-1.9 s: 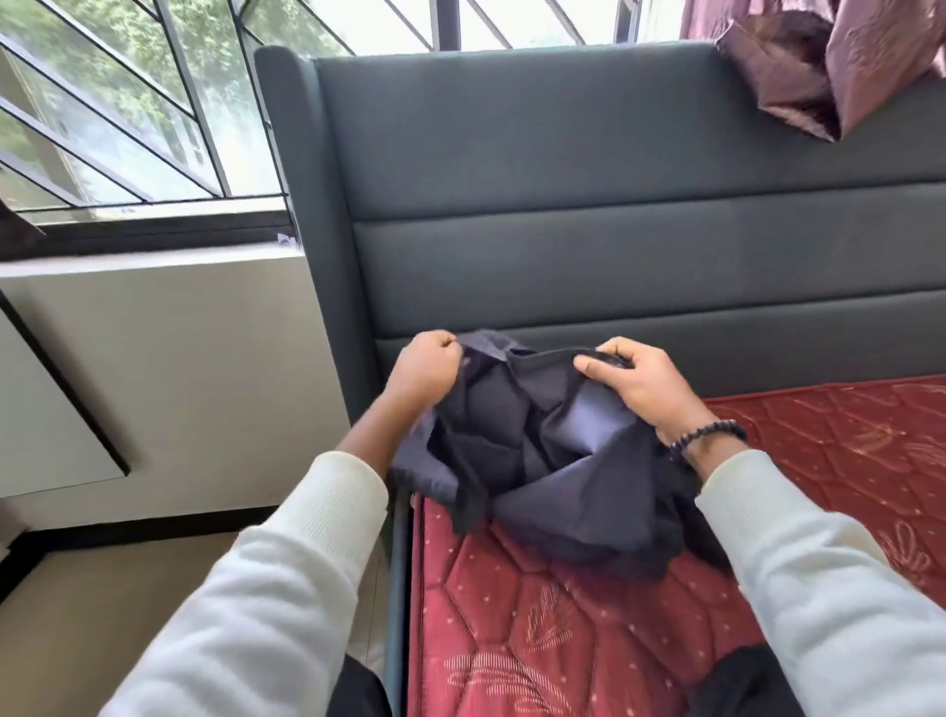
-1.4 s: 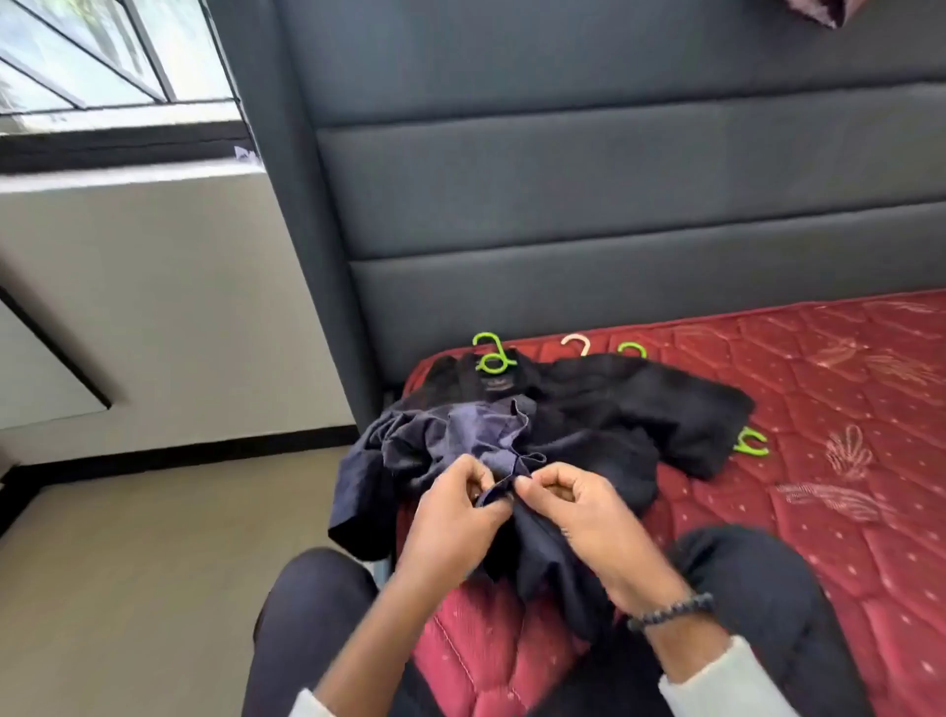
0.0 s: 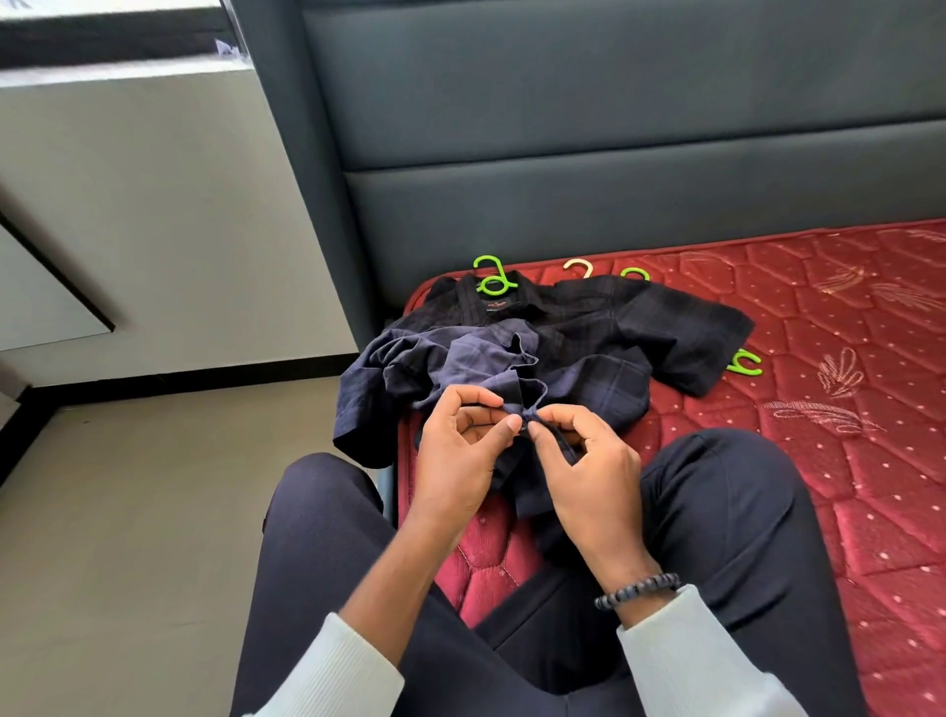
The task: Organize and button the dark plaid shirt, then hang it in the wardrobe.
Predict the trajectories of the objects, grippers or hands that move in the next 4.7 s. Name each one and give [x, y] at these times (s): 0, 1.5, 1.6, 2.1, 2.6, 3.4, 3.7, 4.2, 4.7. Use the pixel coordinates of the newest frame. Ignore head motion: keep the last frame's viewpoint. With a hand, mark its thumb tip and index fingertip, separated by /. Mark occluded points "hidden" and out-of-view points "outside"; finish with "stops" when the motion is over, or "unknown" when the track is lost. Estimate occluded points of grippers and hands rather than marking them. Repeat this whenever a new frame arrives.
dark plaid shirt: [540, 377] [532, 335] [531, 334] [526, 349] [529, 350] [529, 336] [532, 334] [540, 325] [542, 317]
left hand: [517, 423]/[500, 407] [522, 344]/[515, 357] [512, 325]/[513, 337] [511, 368]/[482, 357] [516, 352]/[493, 359] [506, 343]/[498, 355] [501, 356]/[501, 361] [513, 356]/[539, 328] [531, 332]/[528, 337]
right hand: [535, 426]/[537, 417] [537, 347]/[543, 341] [533, 335]/[536, 325] [542, 325]/[543, 326] [535, 329]/[560, 352] [509, 361]/[511, 354] [507, 362]/[512, 363] [523, 359]/[528, 354] [541, 341]/[557, 346]

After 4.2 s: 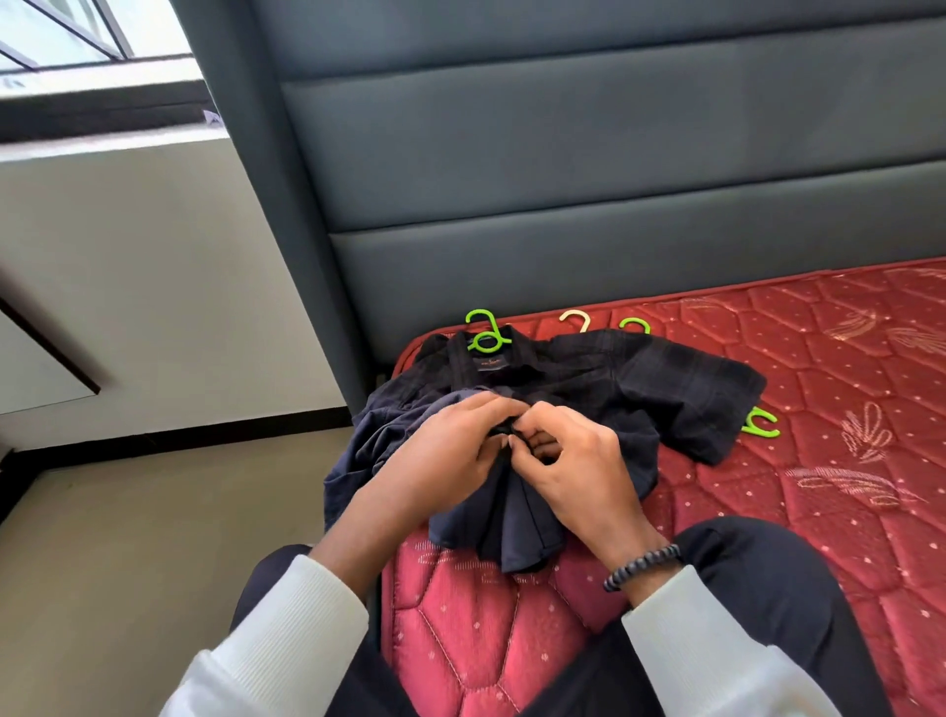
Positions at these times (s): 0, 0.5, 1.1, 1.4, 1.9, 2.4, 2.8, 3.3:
dark plaid shirt: [532, 402] [534, 393] [522, 423] [523, 420] [532, 414] [529, 451] [516, 461] [544, 334]
green plastic hanger: [486, 340] [486, 340] [486, 340] [486, 340] [486, 340] [486, 340] [487, 344] [538, 103]
left hand: [504, 437]/[531, 404] [523, 409]/[519, 416] [494, 444]/[478, 438] [481, 439]/[463, 436] [484, 458]/[475, 487] [462, 362]/[464, 355] [449, 362]/[444, 348] [453, 151]/[462, 136]
right hand: [514, 441]/[520, 437] [534, 419]/[552, 426] [530, 410]/[518, 417] [548, 425]/[540, 400] [536, 479]/[504, 480] [527, 366]/[522, 354] [516, 346]/[520, 343] [594, 147]/[607, 147]

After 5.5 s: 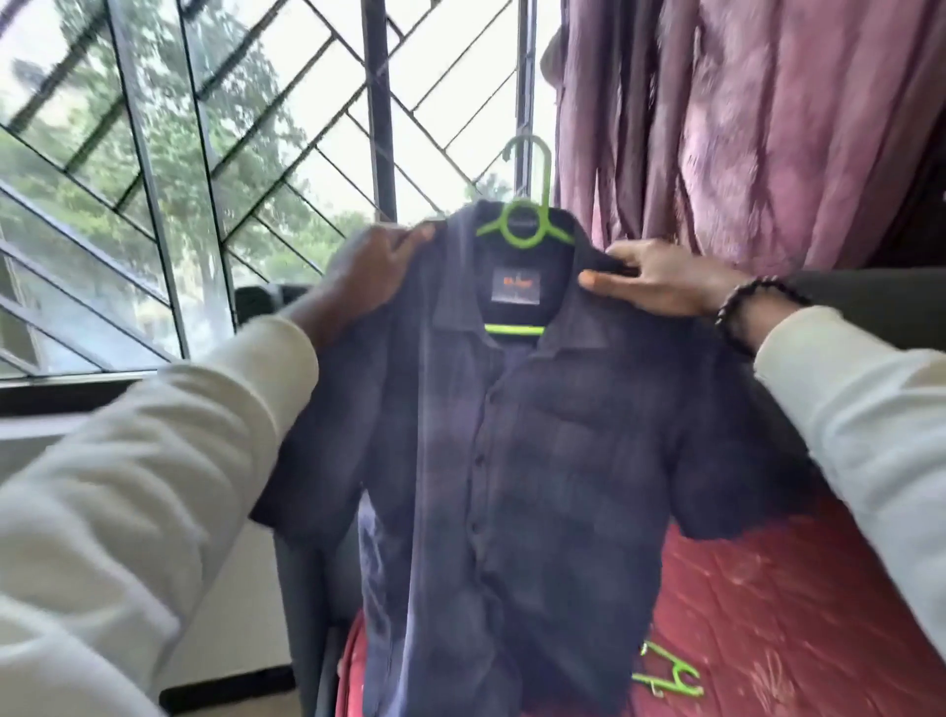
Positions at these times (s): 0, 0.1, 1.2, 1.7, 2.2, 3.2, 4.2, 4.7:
dark plaid shirt: [510, 480] [506, 473] [407, 295] [211, 61] [237, 52] [311, 75] hidden hidden
green plastic hanger: [522, 223] [516, 226] [394, 53] outside outside outside hidden hidden
right hand: [582, 279]/[599, 280] [574, 284]/[581, 280] [452, 102]/[481, 110] outside outside [334, 142]/[335, 129] unknown

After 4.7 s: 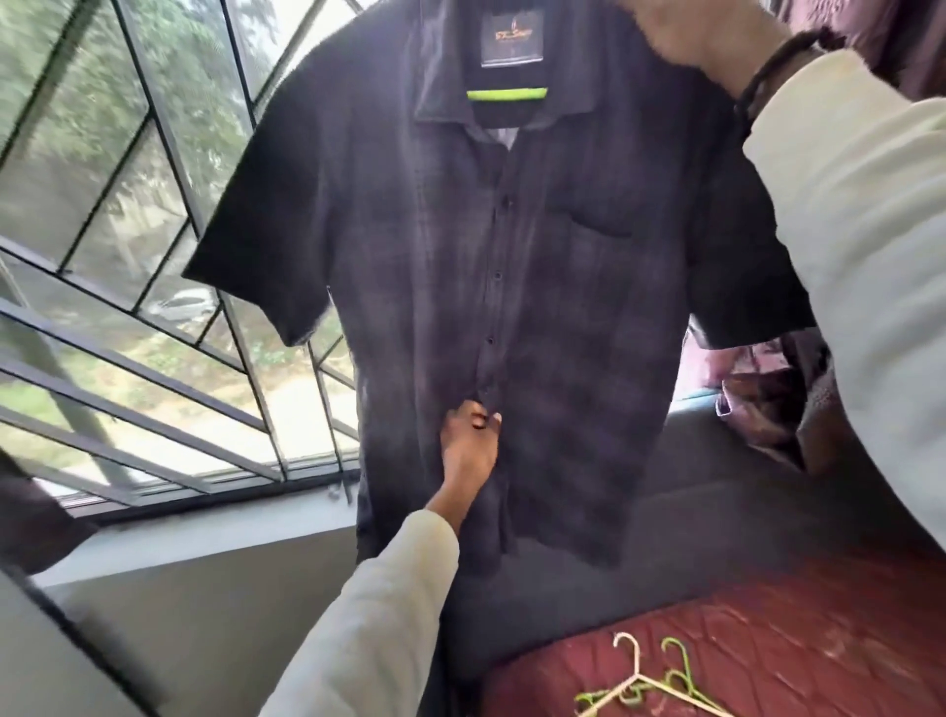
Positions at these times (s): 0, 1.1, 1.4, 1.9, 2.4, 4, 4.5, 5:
dark plaid shirt: hidden [539, 314] [545, 286] [553, 333] [559, 357] [478, 313] outside hidden

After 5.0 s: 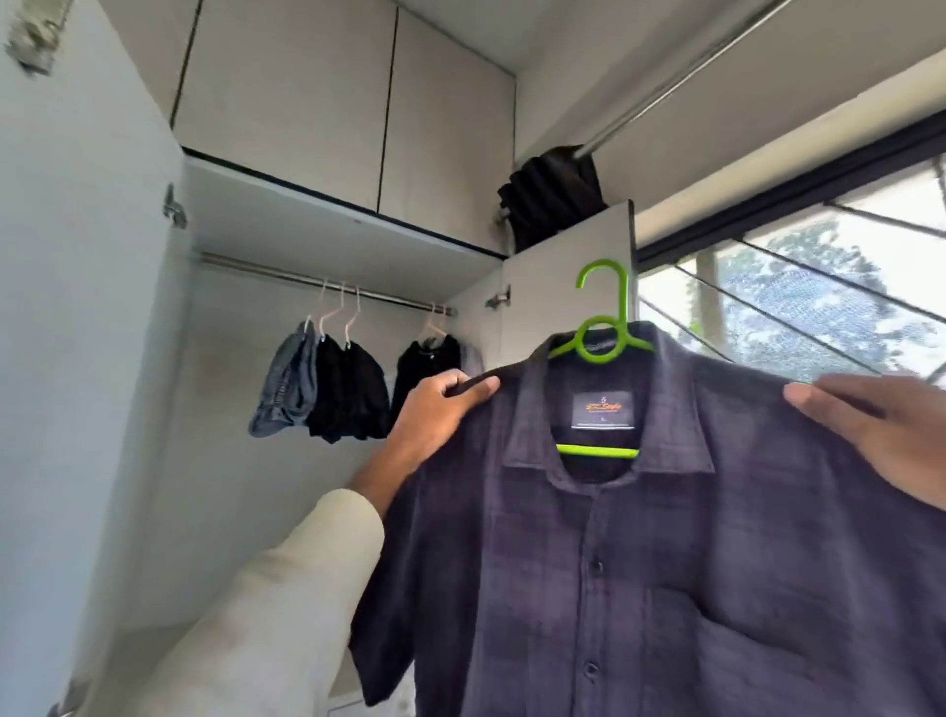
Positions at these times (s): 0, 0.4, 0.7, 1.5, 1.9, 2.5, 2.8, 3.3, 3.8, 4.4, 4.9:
dark plaid shirt: [621, 569] [531, 490] [511, 454] [466, 417] [452, 409] [462, 424] [468, 421] [446, 394] [440, 392] [447, 405] [435, 398]
green plastic hanger: [599, 340] [508, 367] [493, 374] [428, 384] [417, 357] [428, 391] [430, 382] [418, 342] [407, 345] [409, 353] [409, 353]
long black garment: [424, 367] [424, 367] [424, 367] [409, 374] [378, 404] [370, 419] [379, 416] [382, 408] [378, 408] [397, 425] [397, 425]
pink plastic hanger: [429, 325] [429, 325] [429, 325] [418, 338] [392, 323] [379, 332] [387, 333] [389, 331] [388, 337] stops
left hand: [499, 383]/[478, 406] [443, 414]/[434, 413] [447, 391]/[444, 390] [433, 342]/[436, 326] [390, 339]/[395, 328] [368, 336]/[373, 332] [380, 338]/[384, 337] [395, 344]/[397, 340] [398, 347]/[398, 343] [432, 358]/[433, 344] [478, 377]/[479, 360]
right hand: [828, 403]/[800, 422] [598, 369]/[614, 399] [557, 355]/[567, 374] [488, 348]/[499, 359] [461, 321]/[477, 314] [477, 350]/[484, 354] [465, 339]/[477, 340] [454, 313]/[466, 316] [438, 324]/[449, 321] [439, 349]/[451, 329] [493, 378]/[497, 354]

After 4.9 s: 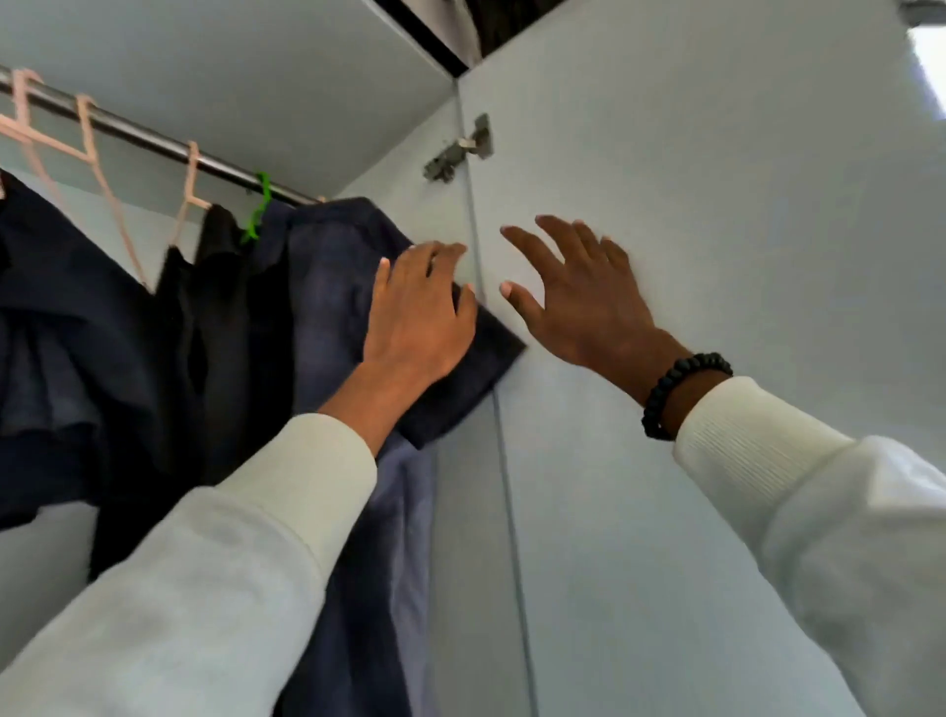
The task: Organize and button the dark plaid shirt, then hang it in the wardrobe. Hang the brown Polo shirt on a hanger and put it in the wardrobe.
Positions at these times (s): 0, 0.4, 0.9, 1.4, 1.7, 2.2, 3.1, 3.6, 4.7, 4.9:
left hand: [468, 286]/[459, 248] outside unknown
right hand: [509, 284]/[512, 225] outside unknown

